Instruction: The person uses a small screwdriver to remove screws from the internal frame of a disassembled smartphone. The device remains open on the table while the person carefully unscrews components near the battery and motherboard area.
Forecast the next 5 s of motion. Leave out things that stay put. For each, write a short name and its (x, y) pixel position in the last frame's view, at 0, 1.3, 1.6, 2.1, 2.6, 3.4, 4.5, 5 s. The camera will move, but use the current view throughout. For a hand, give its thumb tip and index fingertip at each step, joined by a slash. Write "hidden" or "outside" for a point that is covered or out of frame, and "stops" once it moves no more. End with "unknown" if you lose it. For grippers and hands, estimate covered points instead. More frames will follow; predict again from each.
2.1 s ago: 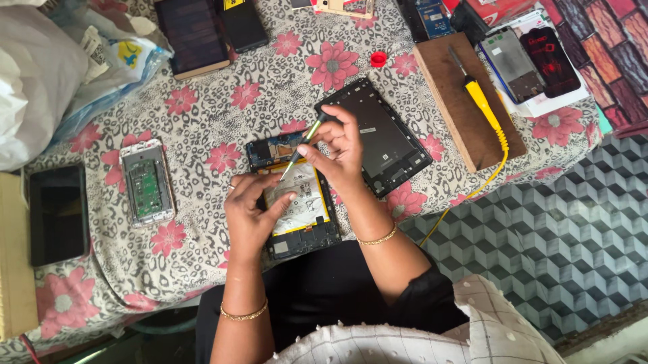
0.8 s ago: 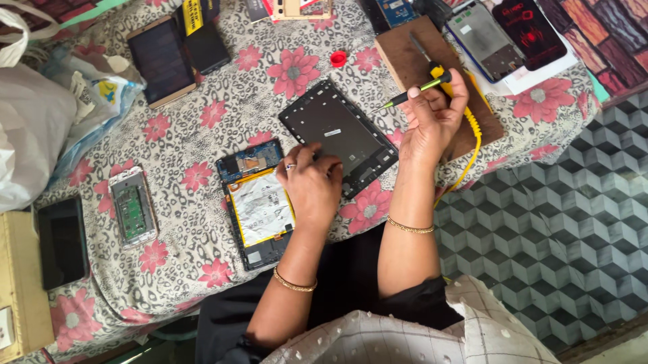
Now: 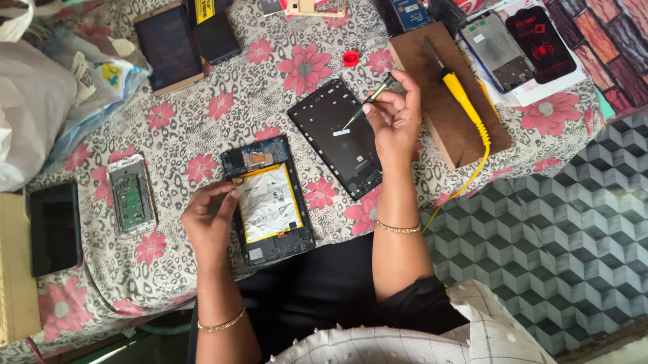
small green and black screwdriver: (369, 101) (306, 133) (301, 137) (309, 135) stops
left hand: (234, 193)/(229, 187) (228, 193)/(223, 186) (241, 199)/(235, 180) (247, 199)/(242, 183) stops
right hand: (364, 108)/(395, 73) (306, 132)/(331, 96) (303, 133)/(329, 106) stops

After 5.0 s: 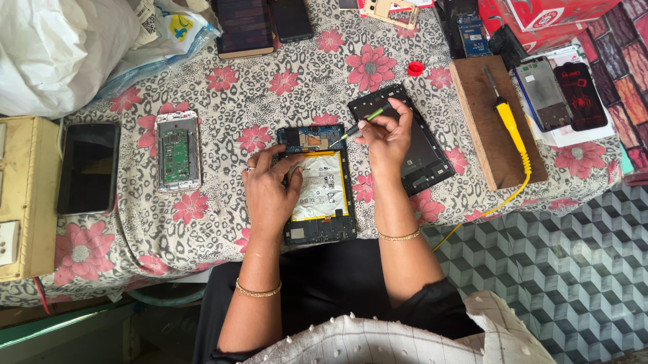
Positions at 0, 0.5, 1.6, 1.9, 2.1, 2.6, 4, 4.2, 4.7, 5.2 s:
small green and black screwdriver: (360, 124) (361, 124) (361, 124) (359, 123) (359, 123) (358, 123) (342, 127) (342, 124) (345, 125) (346, 127)
right hand: (361, 123)/(390, 100) (362, 123)/(389, 101) (360, 121)/(392, 99) (356, 122)/(389, 98) (355, 122)/(387, 99) (354, 123)/(383, 99) (333, 135)/(352, 107) (337, 135)/(353, 108) (342, 133)/(360, 108) (342, 132)/(361, 109)

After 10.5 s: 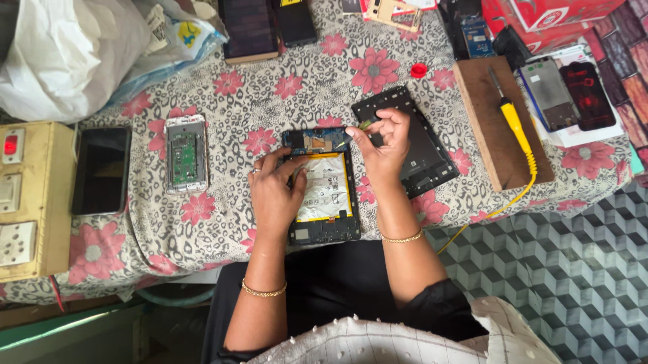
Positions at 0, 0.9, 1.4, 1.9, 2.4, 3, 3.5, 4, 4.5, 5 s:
small green and black screwdriver: (357, 130) (357, 124) (389, 114) (481, 109) (422, 112) (416, 114) (419, 113) (388, 112) (341, 99) (339, 103)
left hand: (302, 173)/(303, 158) (304, 174)/(304, 158) (304, 173)/(304, 158) (306, 174)/(306, 158) (305, 173)/(305, 158) (305, 173)/(305, 157) (305, 173)/(305, 157) (292, 168)/(282, 151) (295, 170)/(282, 148) (296, 169)/(272, 137)
right hand: (350, 128)/(375, 109) (347, 129)/(378, 101) (382, 114)/(418, 96) (466, 109)/(517, 100) (420, 114)/(452, 92) (415, 116)/(441, 93) (419, 115)/(448, 93) (385, 116)/(416, 92) (338, 96)/(364, 61) (339, 97)/(363, 70)

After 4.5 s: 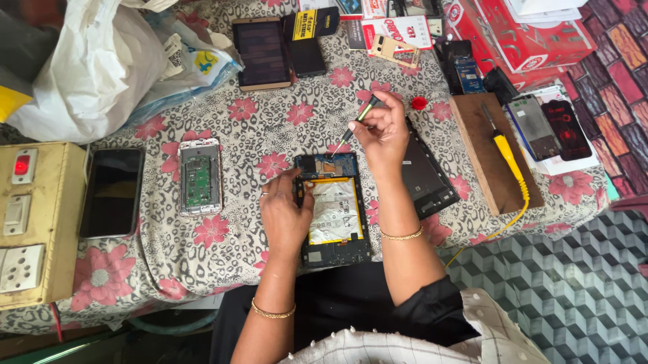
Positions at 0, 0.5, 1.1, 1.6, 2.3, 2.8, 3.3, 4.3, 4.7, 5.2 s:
small green and black screwdriver: (353, 126) (348, 130) (355, 134) (357, 133) (353, 132) (324, 122) stops
left hand: (308, 193)/(297, 171) (309, 191)/(288, 160) (309, 191)/(292, 163) (307, 190)/(291, 165) (296, 193)/(289, 173) (298, 192)/(295, 177) stops
right hand: (350, 124)/(377, 94) (348, 124)/(371, 100) (354, 126)/(377, 104) (357, 126)/(380, 105) (352, 124)/(376, 103) (322, 115)/(342, 90) (321, 119)/(341, 95) (320, 119)/(339, 97) (320, 120)/(340, 98) (323, 118)/(344, 94)

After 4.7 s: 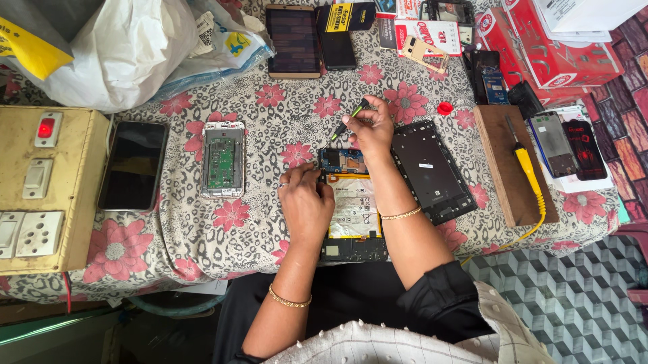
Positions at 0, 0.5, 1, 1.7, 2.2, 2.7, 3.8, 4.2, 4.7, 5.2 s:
small green and black screwdriver: (344, 124) (348, 123) (346, 120) (345, 122) (335, 127) (343, 124) (340, 126) (326, 131) stops
right hand: (344, 118)/(364, 99) (347, 116)/(369, 95) (344, 117)/(368, 93) (342, 118)/(366, 93) (330, 127)/(351, 103) (337, 122)/(361, 99) (334, 124)/(356, 101) (326, 136)/(333, 110) (327, 132)/(339, 106) (330, 130)/(341, 106)

